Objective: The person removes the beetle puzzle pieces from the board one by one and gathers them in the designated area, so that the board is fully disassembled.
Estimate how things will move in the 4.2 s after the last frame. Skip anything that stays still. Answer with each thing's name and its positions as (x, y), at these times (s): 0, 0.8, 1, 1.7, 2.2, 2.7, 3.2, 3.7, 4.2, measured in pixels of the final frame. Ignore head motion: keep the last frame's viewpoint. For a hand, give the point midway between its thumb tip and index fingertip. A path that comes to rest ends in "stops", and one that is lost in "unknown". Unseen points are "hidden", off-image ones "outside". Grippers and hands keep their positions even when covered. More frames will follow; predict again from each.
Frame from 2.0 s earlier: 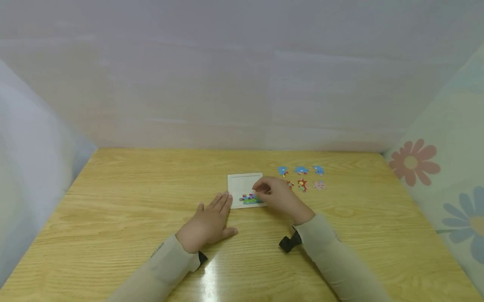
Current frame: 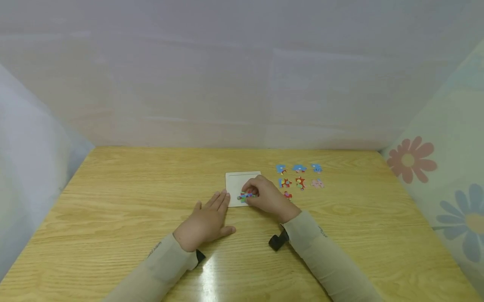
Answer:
green and purple jigsaw piece: (246, 197) (246, 196) (247, 195) (256, 189) (280, 189) (296, 191) (306, 196) (308, 198) (310, 199)
right hand: (238, 197) (240, 191) (241, 189) (252, 184) (274, 184) (291, 185) (300, 189) stops

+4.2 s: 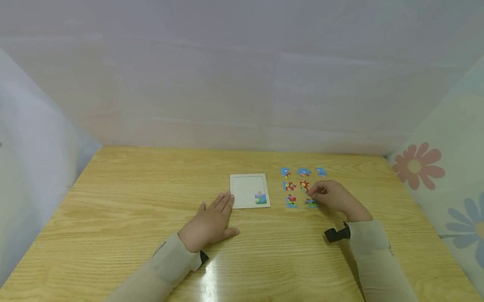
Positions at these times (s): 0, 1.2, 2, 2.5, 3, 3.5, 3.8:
right hand: (305, 196) (269, 199) (256, 200) (256, 200) (257, 199) (258, 196) unknown

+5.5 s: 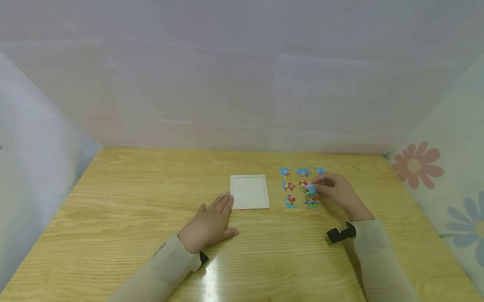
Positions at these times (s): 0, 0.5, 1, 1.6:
blue, green and pink corner jigsaw piece: (309, 190) (324, 192) (329, 199) hidden
right hand: (307, 185) (321, 187) (325, 194) unknown

